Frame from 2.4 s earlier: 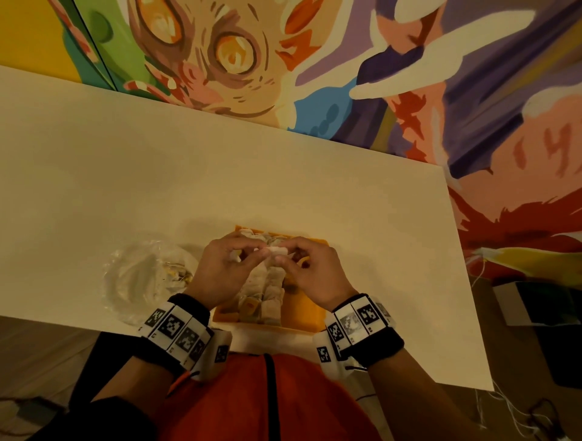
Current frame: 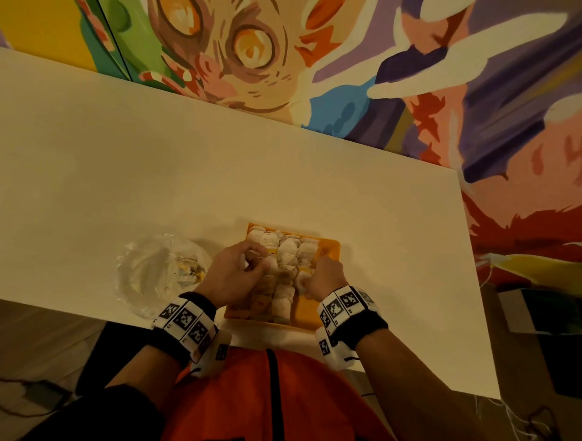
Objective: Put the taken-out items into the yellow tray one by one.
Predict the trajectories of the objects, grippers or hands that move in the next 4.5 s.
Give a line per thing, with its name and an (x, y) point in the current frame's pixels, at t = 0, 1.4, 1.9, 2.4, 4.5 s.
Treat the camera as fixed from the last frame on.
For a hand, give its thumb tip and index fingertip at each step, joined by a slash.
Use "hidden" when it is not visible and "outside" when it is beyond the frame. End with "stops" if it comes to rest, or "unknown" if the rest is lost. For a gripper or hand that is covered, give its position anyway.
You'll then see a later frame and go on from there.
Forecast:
white tea bag with yellow tag: (252, 259) (278, 248) (272, 245) (271, 249) (303, 278)
left hand: (269, 263)/(268, 252) (276, 259)/(283, 264) (267, 246)/(279, 256) (260, 245)/(263, 244) (263, 262)/(264, 260)
right hand: (309, 280)/(317, 263) (292, 246)/(296, 245) (278, 257)/(279, 250) (280, 260)/(284, 244) (304, 278)/(312, 263)

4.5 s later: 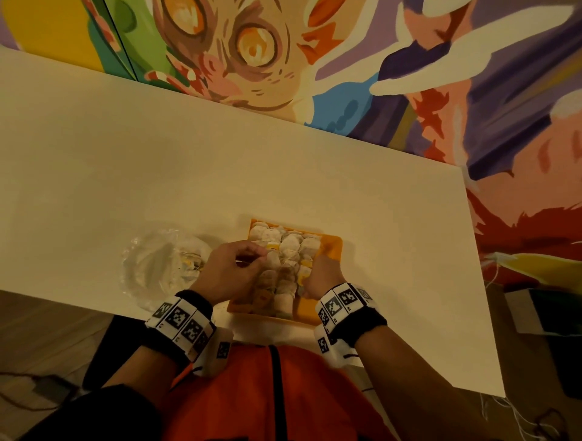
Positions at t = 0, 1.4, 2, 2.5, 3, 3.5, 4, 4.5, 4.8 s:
bunch of tea bags: (189, 263) (203, 256) (196, 259) (169, 240) (164, 222) (177, 223) (188, 234) (199, 235) (229, 230)
white tea bag with yellow tag: hidden hidden hidden hidden hidden (212, 231) (218, 238) (242, 245) (264, 241)
clear plastic bag: (164, 267) (159, 249) (160, 254) (155, 255) stops
left hand: (265, 257)/(266, 255) (211, 267)/(207, 259) (199, 269)/(199, 269) (175, 243)/(175, 254) (171, 223)/(184, 228) (180, 224)/(189, 225) (200, 231)/(207, 240) (219, 228)/(222, 222) (256, 235)/(257, 233)
right hand: (306, 274)/(314, 259) (212, 266)/(211, 239) (217, 262)/(217, 240) (189, 247)/(198, 216) (180, 253)/(182, 235) (210, 229)/(206, 224) (204, 238)/(204, 229) (246, 233)/(234, 238) (262, 241)/(254, 237)

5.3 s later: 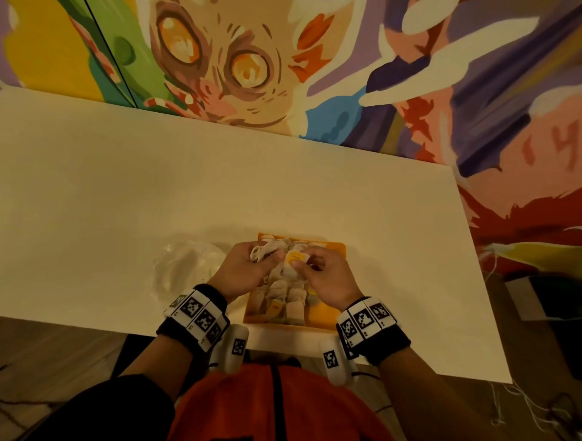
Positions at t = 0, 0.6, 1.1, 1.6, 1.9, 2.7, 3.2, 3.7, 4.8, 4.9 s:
bunch of tea bags: (265, 252) (262, 267) (260, 267) (259, 266) (257, 264) (257, 262) (258, 267) stops
white tea bag with yellow tag: (294, 261) (315, 299) (311, 294) stops
white tea bag: hidden hidden hidden hidden hidden (287, 268) (307, 275) (313, 305) stops
left hand: (281, 252)/(275, 264) (275, 267)/(267, 280) (275, 267)/(268, 281) (276, 268)/(270, 279) (277, 268)/(275, 275) (282, 262)/(281, 260) (274, 264)/(272, 279) (274, 267)/(265, 283) (274, 271)/(273, 277) (275, 272)/(276, 277)
right hand: (295, 260)/(295, 260) (321, 296)/(322, 288) (312, 288)/(323, 281) (314, 286)/(323, 275) (305, 260)/(308, 248) (293, 258)/(294, 257) (313, 275)/(316, 276) (322, 295)/(332, 277) (312, 268)/(318, 260) (293, 256)/(296, 251)

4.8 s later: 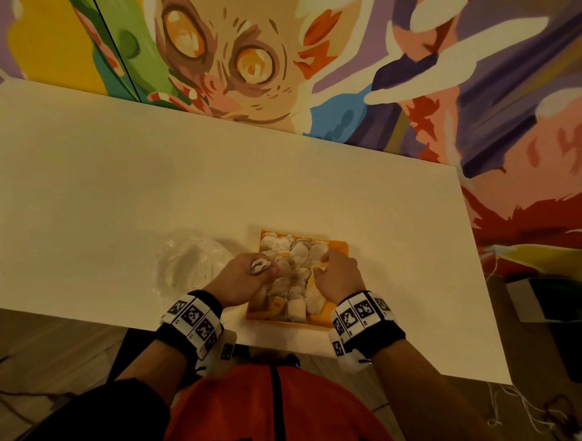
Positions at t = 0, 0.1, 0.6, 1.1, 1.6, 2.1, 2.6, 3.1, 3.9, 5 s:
bunch of tea bags: (260, 266) (262, 267) (262, 266) (262, 255) (268, 261) (266, 270) (263, 271) (263, 272) (264, 271) hidden
white tea bag: hidden hidden (272, 258) (290, 263) (302, 267) (316, 311) (315, 305) (313, 301) (313, 301) (315, 305)
left hand: (277, 268)/(276, 274) (278, 270)/(278, 274) (274, 268)/(279, 269) (286, 253)/(288, 244) (286, 257)/(285, 268) (283, 268)/(278, 279) (281, 269)/(278, 280) (280, 269)/(277, 280) (281, 272)/(279, 280) (277, 276)/(279, 282)
right hand: (314, 266)/(320, 259) (296, 254)/(299, 249) (278, 250)/(278, 253) (297, 251)/(293, 247) (304, 271)/(309, 275) (322, 311)/(327, 306) (320, 300)/(331, 280) (312, 298)/(322, 286) (318, 292)/(320, 279) (287, 257)/(287, 256)

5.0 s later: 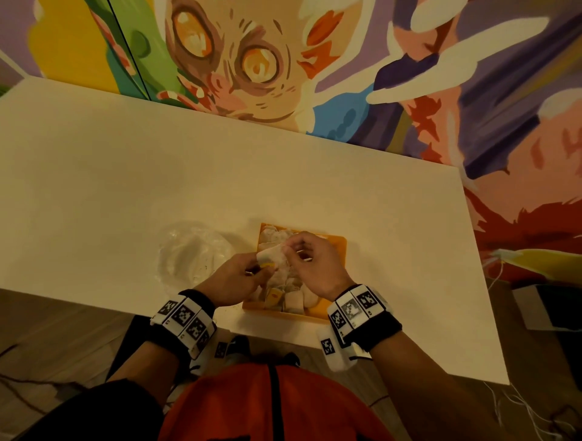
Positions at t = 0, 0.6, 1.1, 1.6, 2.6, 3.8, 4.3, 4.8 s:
white tea bag with yellow tag: (271, 258) (281, 257) (281, 253) (284, 245) (283, 254) (294, 233) (289, 223) (291, 235)
left hand: (274, 266)/(276, 272) (278, 252)/(281, 255) (270, 245)/(272, 246) (280, 247)/(284, 248) (280, 248)/(289, 245) (287, 229)/(290, 226) (286, 222)/(285, 216) (288, 230)/(292, 228)
right hand: (284, 247)/(284, 246) (282, 249)/(278, 241) (298, 256)/(292, 248) (286, 248)/(292, 238) (291, 252)/(287, 243) (299, 236)/(298, 230) (294, 231)/(291, 230) (289, 241)/(292, 249)

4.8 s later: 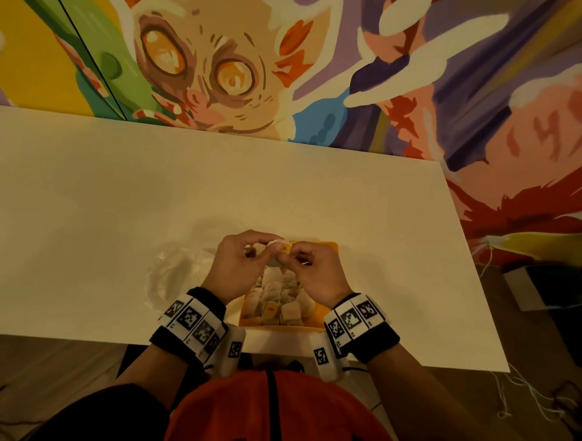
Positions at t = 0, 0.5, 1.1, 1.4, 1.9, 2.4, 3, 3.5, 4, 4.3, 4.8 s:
white tea bag with yellow tag: (280, 249) (309, 302) (306, 305) (305, 302) (309, 310) stops
white tea bag with yellow tag: hidden hidden hidden hidden hidden hidden (265, 279) (266, 268) (272, 262) (275, 264) (285, 264)
left hand: (278, 243)/(282, 240) (266, 272)/(269, 272) (264, 277)/(267, 279) (264, 278)/(268, 279) (264, 279)/(267, 279) (264, 262)/(269, 268) (270, 259)/(276, 255) (265, 265)/(266, 267) (268, 262)/(272, 264) (275, 265)/(278, 268) (277, 267)/(279, 270)
right hand: (280, 254)/(284, 262) (316, 299)/(320, 300) (304, 310)/(320, 288) (299, 299)/(316, 278) (300, 263)/(305, 270) (302, 253)/(307, 248) (269, 276)/(265, 271) (274, 260)/(272, 256) (278, 248)/(280, 237) (275, 260)/(275, 253) (289, 239)/(288, 239)

